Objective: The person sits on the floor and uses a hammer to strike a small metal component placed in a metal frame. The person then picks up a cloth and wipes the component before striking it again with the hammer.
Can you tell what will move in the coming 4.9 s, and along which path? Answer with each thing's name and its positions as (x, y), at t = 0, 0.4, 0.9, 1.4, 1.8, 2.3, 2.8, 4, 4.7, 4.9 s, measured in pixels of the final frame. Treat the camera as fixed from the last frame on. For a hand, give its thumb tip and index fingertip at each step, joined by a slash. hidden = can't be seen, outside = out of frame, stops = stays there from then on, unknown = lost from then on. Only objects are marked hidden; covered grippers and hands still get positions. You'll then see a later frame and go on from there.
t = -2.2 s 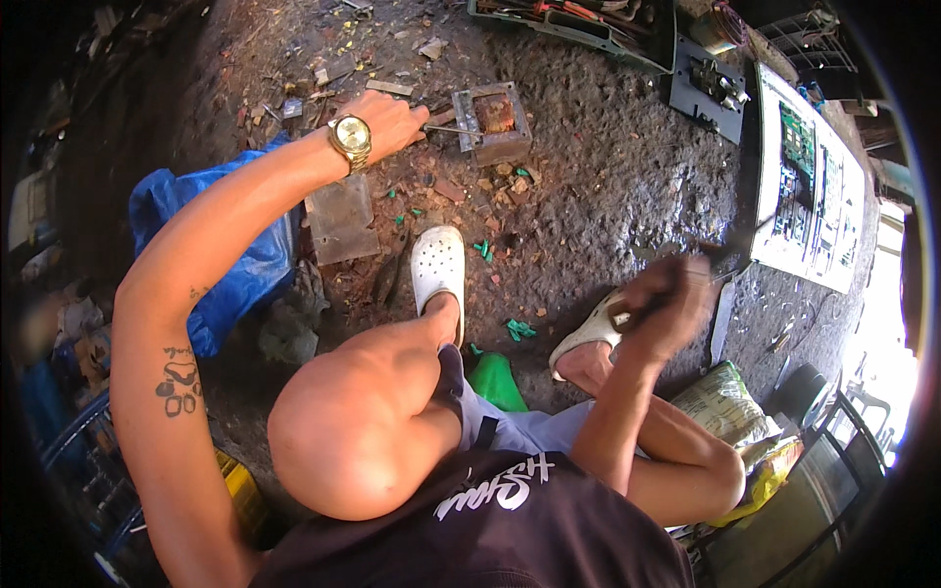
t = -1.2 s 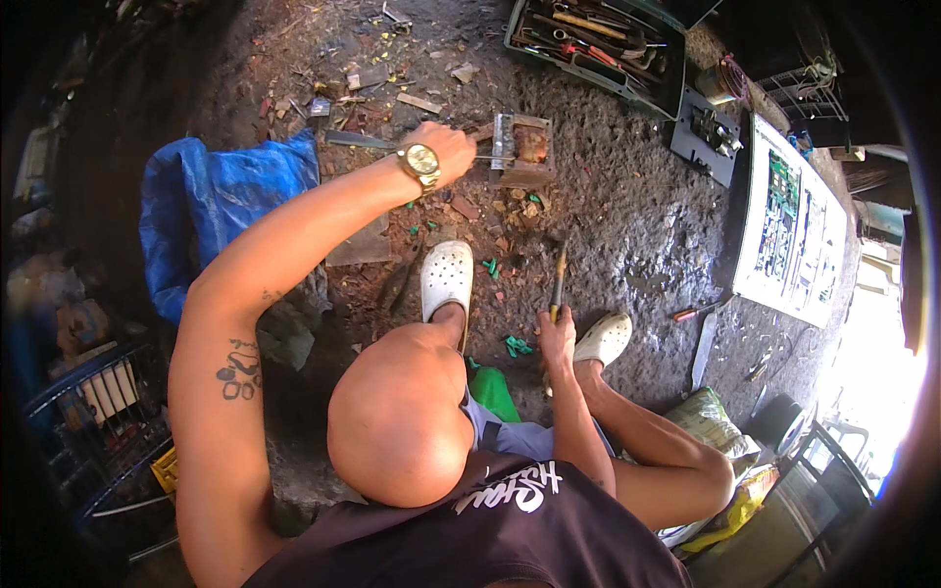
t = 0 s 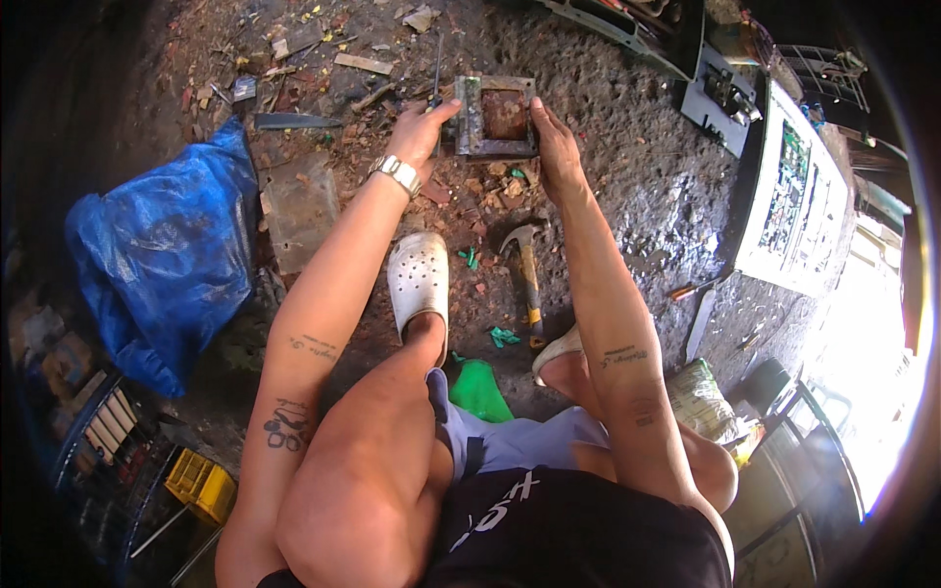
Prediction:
screwdriver with black and yellow handle: (434, 97) (467, 103) (474, 112) (419, 169) (421, 173) (419, 170) (419, 166) (376, 169) (461, 90) (472, 76)
rusty metal transformer core with copper coil: (496, 116) (514, 120) (522, 127) (479, 173) (473, 158) (479, 156) (479, 156) (479, 156) (515, 138) (522, 131)
left hand: (454, 101)/(428, 109) (502, 110)/(495, 111) (506, 120)/(498, 122) (440, 164)/(441, 175) (442, 162)/(448, 168) (442, 171)/(445, 173) (442, 172)/(443, 175) (400, 178)/(397, 181) (493, 108)/(478, 104) (502, 98)/(486, 92)
right hand: (538, 100)/(523, 103) (557, 95)/(527, 101) (558, 99)/(530, 106) (514, 145)/(507, 136) (490, 115)/(486, 119) (566, 186)/(554, 187) (537, 250)/(535, 241) (528, 229)/(527, 221) (521, 164)/(552, 152) (532, 152)/(553, 143)

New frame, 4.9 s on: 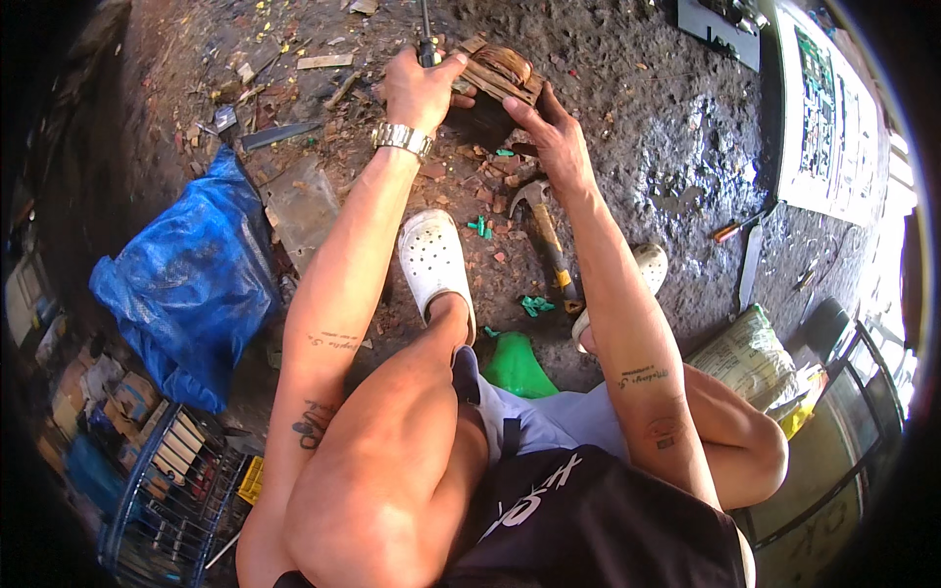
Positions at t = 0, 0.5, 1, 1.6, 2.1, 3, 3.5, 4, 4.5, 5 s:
claw hammer with yellow and black handle: (550, 238) (550, 238) (550, 238) (550, 238) (550, 238) (561, 237) (603, 309) (604, 300) (635, 331) (664, 543)
screwdriver with black and yellow handle: (426, 41) (428, 42) (462, 10) (386, 95) (389, 124) (347, 162) (452, 74) (479, 69) (465, 62) (519, 119)
rusty metal transformer core with copper coil: (493, 82) (493, 85) (489, 78) (464, 112) (455, 114) (471, 115) stops
left hand: (463, 55)/(449, 53) (466, 54)/(444, 55) (480, 26)/(440, 24) (419, 85)/(409, 95) (418, 126)/(401, 130) (364, 138)/(369, 133) (491, 23)/(465, 41) (528, 87)/(513, 91) (523, 78)/(493, 97) (550, 132)/(530, 137)
right hand: (509, 102)/(542, 89) (509, 102)/(543, 90) (521, 60)/(521, 77) (490, 100)/(500, 73) (486, 133)/(487, 86) (552, 243)/(574, 234) (583, 304)/(595, 301) (588, 303)/(594, 294) (599, 361)/(664, 295) (587, 459)/(610, 406)

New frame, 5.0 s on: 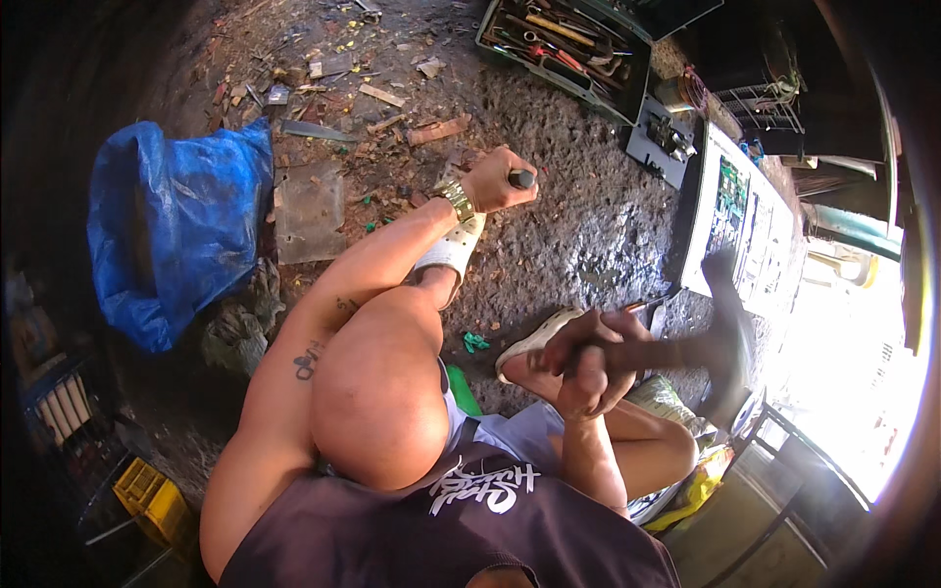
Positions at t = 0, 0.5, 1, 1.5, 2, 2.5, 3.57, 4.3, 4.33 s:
claw hammer with yellow and black handle: (647, 354) (557, 288) (621, 350) (580, 354) (591, 349) (591, 388) (577, 382) (558, 375) (551, 368)
screwdriver with black and yellow handle: (519, 179) (516, 190) (511, 247) (498, 246) (502, 237) (510, 241) (490, 237) (503, 222) (504, 224)
left hand: (536, 191)/(521, 193) (535, 195)/(520, 193) (513, 259)/(515, 251) (509, 272)/(510, 261) (512, 254)/(510, 240) (509, 255)/(517, 243) (525, 245)/(495, 238) (526, 210)/(503, 217) (527, 213)/(506, 218)
right hand: (574, 339)/(583, 307) (537, 298)/(537, 311) (578, 332)/(581, 346) (547, 354)/(546, 361) (551, 350)/(555, 358) (543, 352)/(543, 352) (527, 372)/(532, 366) (521, 349)/(524, 343) (518, 350)/(521, 345)

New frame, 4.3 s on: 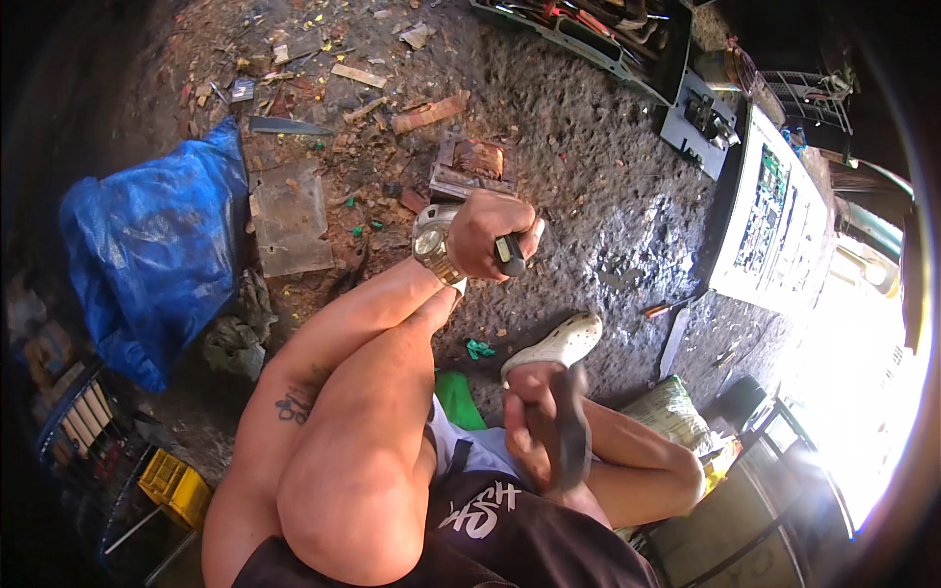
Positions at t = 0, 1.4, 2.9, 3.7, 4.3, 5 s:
claw hammer with yellow and black handle: (547, 426) (576, 400) (600, 414) (577, 418) (566, 455) (511, 345)
screwdriver with black and yellow handle: (504, 245) (513, 258) (480, 237) (498, 261) (499, 251) (497, 245)
left hand: (534, 231)/(506, 239) (531, 264)/(522, 253) (504, 210)/(483, 220) (533, 243)/(503, 249) (525, 246)/(504, 246) (521, 247)/(507, 248)
right hand: (514, 394)/(518, 390) (535, 387)/(536, 383) (568, 391)/(570, 401) (539, 396)/(543, 405) (531, 373)/(535, 367) (498, 358)/(502, 362)

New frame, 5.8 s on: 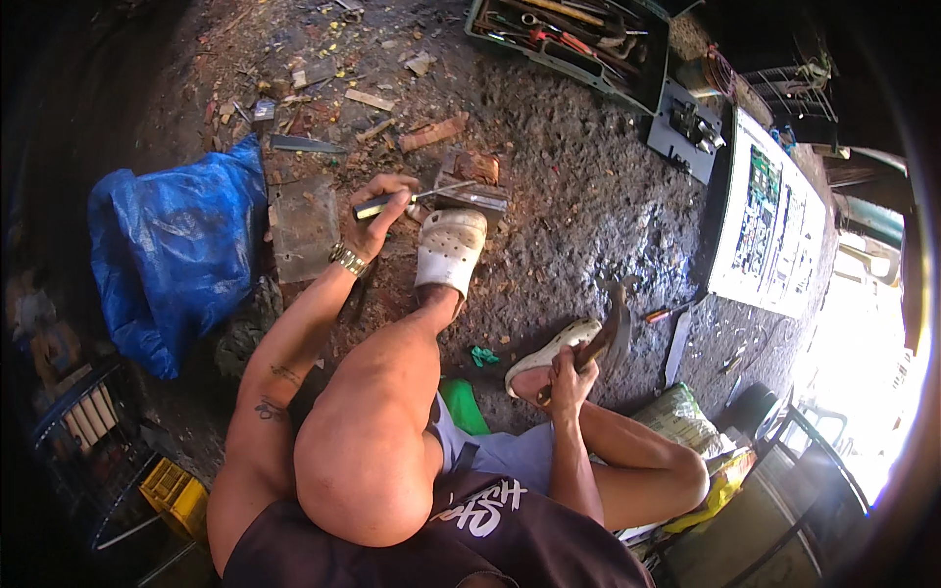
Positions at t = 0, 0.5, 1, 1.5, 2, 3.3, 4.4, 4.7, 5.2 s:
claw hammer with yellow and black handle: (591, 350) (573, 342) (560, 335) (556, 332) (555, 327) (505, 259) (740, 316) (598, 271) (532, 249)
screwdriver with black and yellow handle: (409, 200) (356, 200) (406, 193) (408, 187) (408, 181) (166, 376) (279, 247) (389, 201) (414, 189)
rusty metal transformer core with copper coil: (472, 182) (472, 182) (472, 182) (472, 182) (472, 182) (472, 182) (472, 182) (472, 182) (518, 174)
left hand: (405, 192)/(402, 201) (317, 180)/(337, 190) (385, 169)/(393, 179) (398, 163)/(399, 168) (397, 158)/(397, 167) (118, 378)/(148, 350) (277, 211)/(280, 224) (397, 207)/(365, 216) (509, 231)/(478, 160)
right hand: (564, 346)/(568, 356) (548, 343)/(548, 356) (536, 338)/(536, 349) (535, 334)/(535, 345) (531, 333)/(532, 345) (495, 239)/(506, 233) (692, 283)/(693, 277) (572, 284)/(577, 282) (539, 285)/(550, 262)

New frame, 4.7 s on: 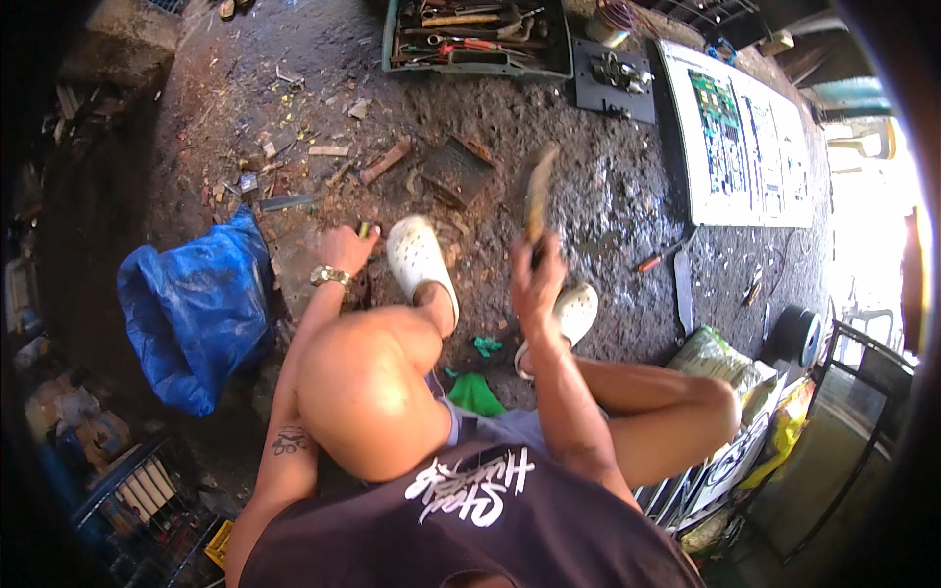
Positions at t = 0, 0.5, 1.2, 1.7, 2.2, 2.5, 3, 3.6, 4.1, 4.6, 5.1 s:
claw hammer with yellow and black handle: (537, 223) (485, 228) (465, 232) (456, 195) (491, 204) (488, 220) (592, 233) (502, 269) stops
screwdriver with black and yellow handle: (365, 228) (381, 212) (381, 212) (381, 212) (381, 212) (381, 212) (381, 212) (381, 212) (381, 212) hidden hidden
rusty metal transformer core with copper coil: (456, 172) (449, 165) (455, 166) (452, 159) (452, 153) (452, 157) (444, 157) (449, 160) (449, 162) (475, 171) (484, 176)
left hand: (372, 231)/(349, 246) (471, 224)/(422, 171) (483, 213)/(437, 164) (484, 209)/(430, 164) (482, 204)/(432, 157) (483, 203)/(431, 157) (471, 201)/(417, 157) (441, 163)/(419, 162) (443, 161)/(425, 162) (477, 180)/(471, 145) (492, 191)/(487, 159)
right hand: (522, 245)/(529, 243) (506, 260)/(509, 237) (493, 226)/(499, 207) (484, 211)/(496, 192) (514, 226)/(521, 212) (520, 217)/(528, 206) (579, 246)/(588, 249) (469, 144)/(481, 140) (479, 150)/(481, 146) (505, 176)/(516, 173) (511, 187)/(522, 185)

